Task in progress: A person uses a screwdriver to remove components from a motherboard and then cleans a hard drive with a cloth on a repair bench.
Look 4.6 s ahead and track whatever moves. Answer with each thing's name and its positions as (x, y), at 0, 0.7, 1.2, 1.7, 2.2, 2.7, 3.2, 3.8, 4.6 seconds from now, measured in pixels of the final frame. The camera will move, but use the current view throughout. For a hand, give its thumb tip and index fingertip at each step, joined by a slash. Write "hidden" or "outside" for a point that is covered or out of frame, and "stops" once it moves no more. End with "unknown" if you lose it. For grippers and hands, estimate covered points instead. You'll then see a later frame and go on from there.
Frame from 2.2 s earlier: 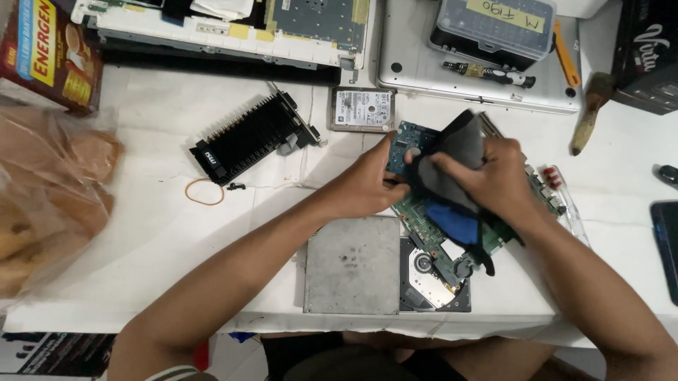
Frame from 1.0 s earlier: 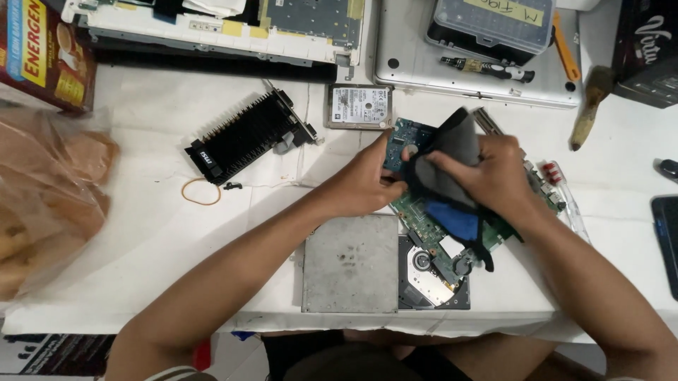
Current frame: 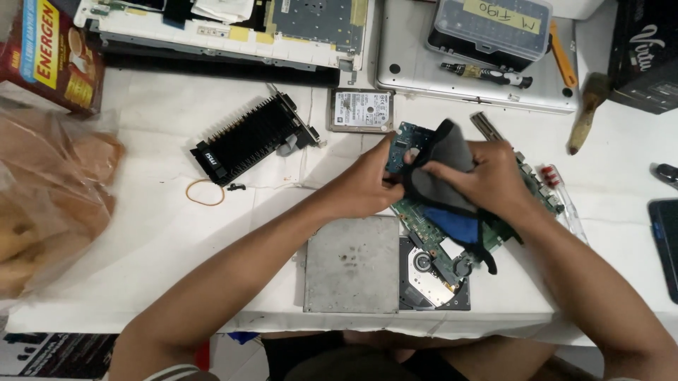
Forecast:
blue and gray cloth: (447, 187) (449, 184) (520, 126) outside (637, 347) (550, 301) (546, 295) (554, 276) (438, 177)
small blue circuit board: (410, 148) (411, 163) (435, 134) (391, 157) (347, 175) (339, 167) stops
laptop hard drive: (360, 110) (360, 110) (360, 110) (360, 110) (360, 110) (364, 116) (364, 109) (364, 123) (382, 142)
left hand: (400, 193)/(406, 146) (410, 186)/(434, 155) (413, 173)/(412, 127) (373, 131)/(385, 144) (344, 157)/(334, 163) (369, 150)/(368, 113) (389, 146)/(382, 102) (382, 153)/(370, 124) (381, 110)/(421, 119)
right hand: (429, 164)/(462, 179) (434, 160)/(468, 178) (539, 87)/(543, 95) outside outside (527, 322)/(535, 297) (523, 313)/(567, 306) (586, 295)/(581, 270) (417, 137)/(447, 100)

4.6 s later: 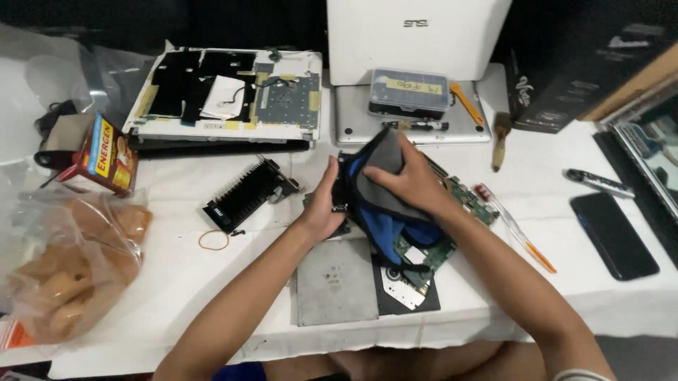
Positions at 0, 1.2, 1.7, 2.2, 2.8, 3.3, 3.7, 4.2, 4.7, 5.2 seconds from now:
blue and gray cloth: (383, 197) (399, 203) (412, 183) (394, 207) (386, 208) (378, 208) (385, 210) (380, 211) (385, 214) (380, 217)
laptop hard drive: (345, 182) (369, 180) (368, 183) (370, 183) (375, 184) stops
left hand: (334, 157)/(368, 161) (373, 186)/(383, 181) (369, 189)/(373, 172) (371, 196)/(377, 171) (365, 208)/(368, 184) (362, 208)/(370, 178) (368, 207)/(374, 179) (358, 210)/(369, 174) (364, 213)/(375, 178) (358, 212)/(372, 176)
right hand: (361, 171)/(378, 144) (392, 169)/(385, 170) (410, 156)/(419, 150) (380, 183)/(380, 176) (381, 194)/(373, 183) (365, 211)/(363, 187) (379, 191)/(373, 176) (370, 201)/(365, 191) (373, 191)/(369, 181) (362, 203)/(360, 197)

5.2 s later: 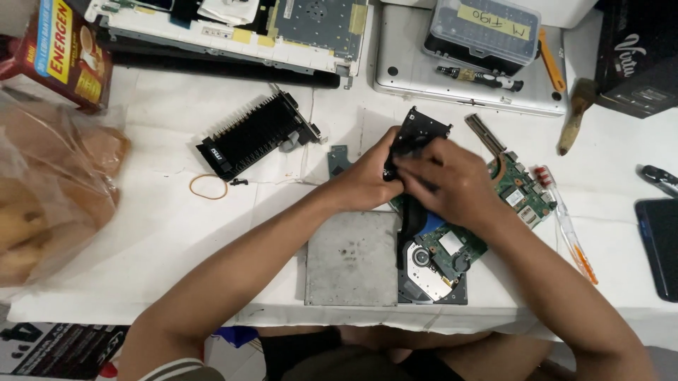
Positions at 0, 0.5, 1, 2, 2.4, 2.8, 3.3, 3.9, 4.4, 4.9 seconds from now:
blue and gray cloth: (420, 193) (425, 191) (421, 182) (418, 188) (435, 182) (426, 183) (429, 192) (432, 189) (427, 186) (436, 185)
laptop hard drive: (416, 145) (413, 144) (416, 145) (409, 148) (411, 156) (404, 154) (406, 151) (403, 145) (399, 144) (402, 151)
left hand: (391, 181)/(419, 139) (397, 180)/(424, 137) (392, 180)/(417, 136) (400, 181)/(416, 145) (409, 168)/(419, 142) (410, 156)/(411, 134) (410, 156)/(411, 129) (406, 165)/(404, 123) (406, 147)/(403, 128) (412, 157)/(410, 121)
right hand: (400, 172)/(398, 164) (418, 152)/(411, 144) (410, 163)/(407, 139) (425, 160)/(407, 146) (441, 153)/(422, 145) (436, 155)/(417, 142) (439, 155)/(418, 146) (443, 157)/(421, 150) (444, 156)/(421, 137) (446, 155)/(429, 132)

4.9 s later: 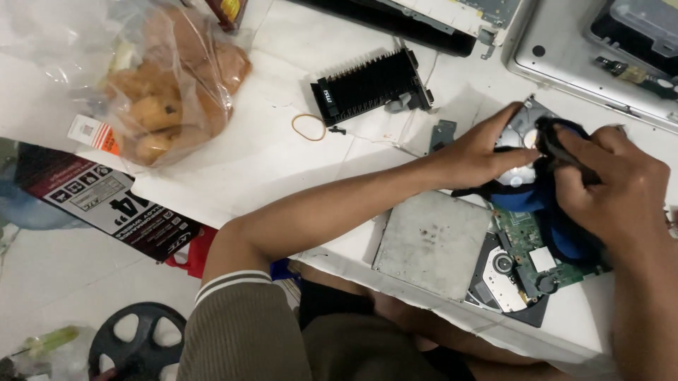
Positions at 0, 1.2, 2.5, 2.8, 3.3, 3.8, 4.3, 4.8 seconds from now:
blue and gray cloth: (546, 190) (536, 199) (542, 195) (543, 196) (542, 200) (529, 197) (529, 196) (542, 197)
laptop hard drive: (527, 142) (532, 147) (533, 145) (534, 144) (537, 145) (535, 145) (541, 142) (544, 142)
left hand: (542, 151)/(546, 111) (526, 175)/(565, 141) (529, 174)/(562, 140) (531, 174)/(565, 138) (530, 177)/(561, 142) (521, 174)/(550, 140) (515, 176)/(555, 114) (534, 179)/(555, 121)
right hand: (572, 160)/(561, 130) (563, 160)/(544, 147) (560, 156)/(549, 138) (559, 155)/(550, 138) (561, 156)/(543, 144) (546, 162)/(529, 151) (539, 168)/(527, 161) (569, 161)/(536, 148)

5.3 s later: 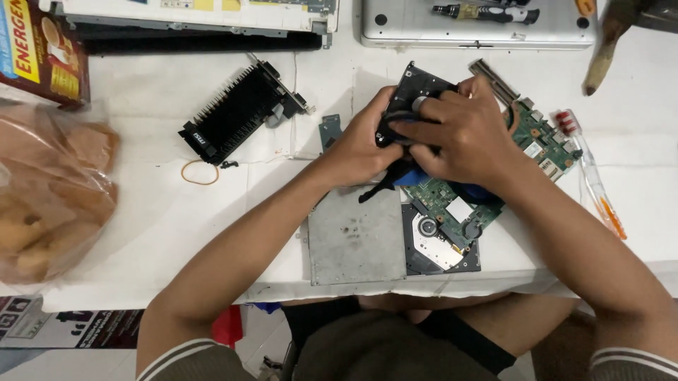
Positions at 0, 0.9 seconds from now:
right hand: (410, 132)/(393, 126) (432, 107)/(412, 93)

